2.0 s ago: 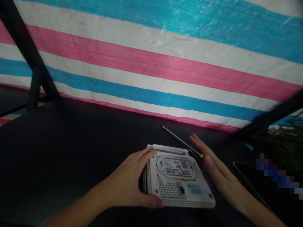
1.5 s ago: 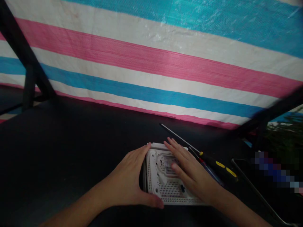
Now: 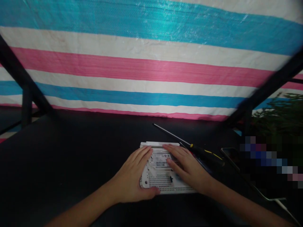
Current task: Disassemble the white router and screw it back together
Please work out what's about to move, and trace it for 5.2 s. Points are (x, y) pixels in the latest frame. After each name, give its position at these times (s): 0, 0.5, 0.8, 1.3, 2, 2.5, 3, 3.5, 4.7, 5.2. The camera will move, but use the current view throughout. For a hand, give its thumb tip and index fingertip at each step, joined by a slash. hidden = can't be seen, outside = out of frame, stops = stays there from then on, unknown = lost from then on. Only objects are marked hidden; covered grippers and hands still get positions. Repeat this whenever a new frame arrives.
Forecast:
small purple and red screwdriver: (200, 162) (200, 162) (200, 162) (200, 162) (200, 162) (200, 162) (200, 162) (200, 162) (200, 162) (204, 154)
left hand: (157, 195)/(155, 152) (153, 197)/(151, 149) (155, 194)/(151, 150) (214, 199)/(198, 160) (204, 207)/(192, 152) (201, 193)/(187, 152) (212, 192)/(189, 152) (199, 195)/(189, 154) (112, 169)/(113, 165) (112, 166)/(114, 166)
right hand: (168, 162)/(163, 147) (174, 176)/(164, 151) (173, 177)/(165, 149) (215, 204)/(204, 191) (189, 204)/(184, 153) (190, 206)/(185, 152) (189, 203)/(185, 152) (187, 204)/(183, 153) (207, 163)/(203, 157) (214, 163)/(210, 155)

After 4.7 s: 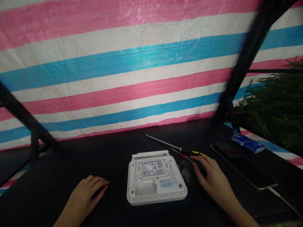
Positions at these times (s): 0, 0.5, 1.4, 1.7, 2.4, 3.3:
small purple and red screwdriver: (187, 157) (191, 155) (169, 139) (144, 136) (148, 141) (146, 145)
left hand: (107, 188)/(109, 184) (107, 185)/(110, 184) (121, 155)/(122, 154) (126, 160)/(128, 159) (122, 155)/(125, 157) (126, 170)/(129, 167)
right hand: (194, 164)/(191, 158) (198, 162)/(196, 155) (170, 136)/(170, 133) (142, 130)/(147, 132) (145, 138)/(148, 136) (143, 142)/(146, 140)

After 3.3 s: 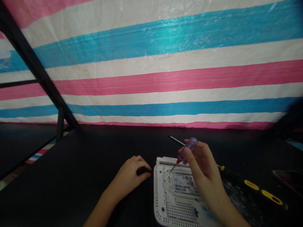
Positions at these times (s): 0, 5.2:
small purple and red screwdriver: (185, 153) (155, 156)
left hand: (149, 174)/(153, 172) (158, 174)/(163, 176)

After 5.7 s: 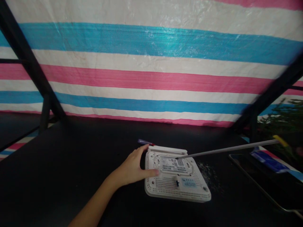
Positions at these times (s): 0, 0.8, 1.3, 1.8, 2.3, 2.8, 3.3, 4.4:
large black and yellow screwdriver: hidden (186, 113) (164, 116) (163, 117) (161, 113) (163, 115) (161, 116) (163, 119)
left hand: (156, 172)/(151, 146) (154, 171)/(152, 151) (155, 172)/(152, 150) (154, 171)/(152, 151) (155, 170)/(152, 151) (154, 170)/(153, 151) (154, 170)/(152, 151) (154, 162)/(156, 151)

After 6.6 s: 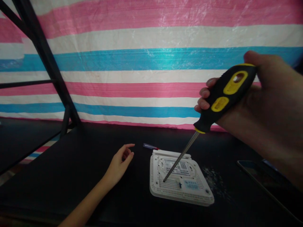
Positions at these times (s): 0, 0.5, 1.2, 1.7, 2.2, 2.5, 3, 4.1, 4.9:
left hand: (133, 153)/(136, 150) (142, 172)/(144, 174) (136, 191)/(143, 189) (147, 183)/(154, 183) (156, 184)/(160, 185) (156, 184)/(159, 184) (155, 184)/(160, 185) stops

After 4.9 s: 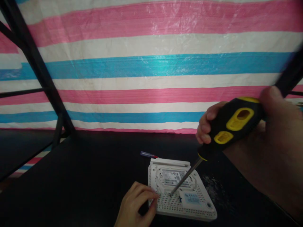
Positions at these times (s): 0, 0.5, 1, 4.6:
large black and yellow screwdriver: (202, 157) (219, 155) (246, 161) (201, 140)
left hand: (153, 198)/(160, 198) (150, 198)/(159, 199) (155, 207)/(155, 183) (166, 186)/(163, 184)
right hand: (263, 86)/(223, 116) outside/(236, 118) unknown

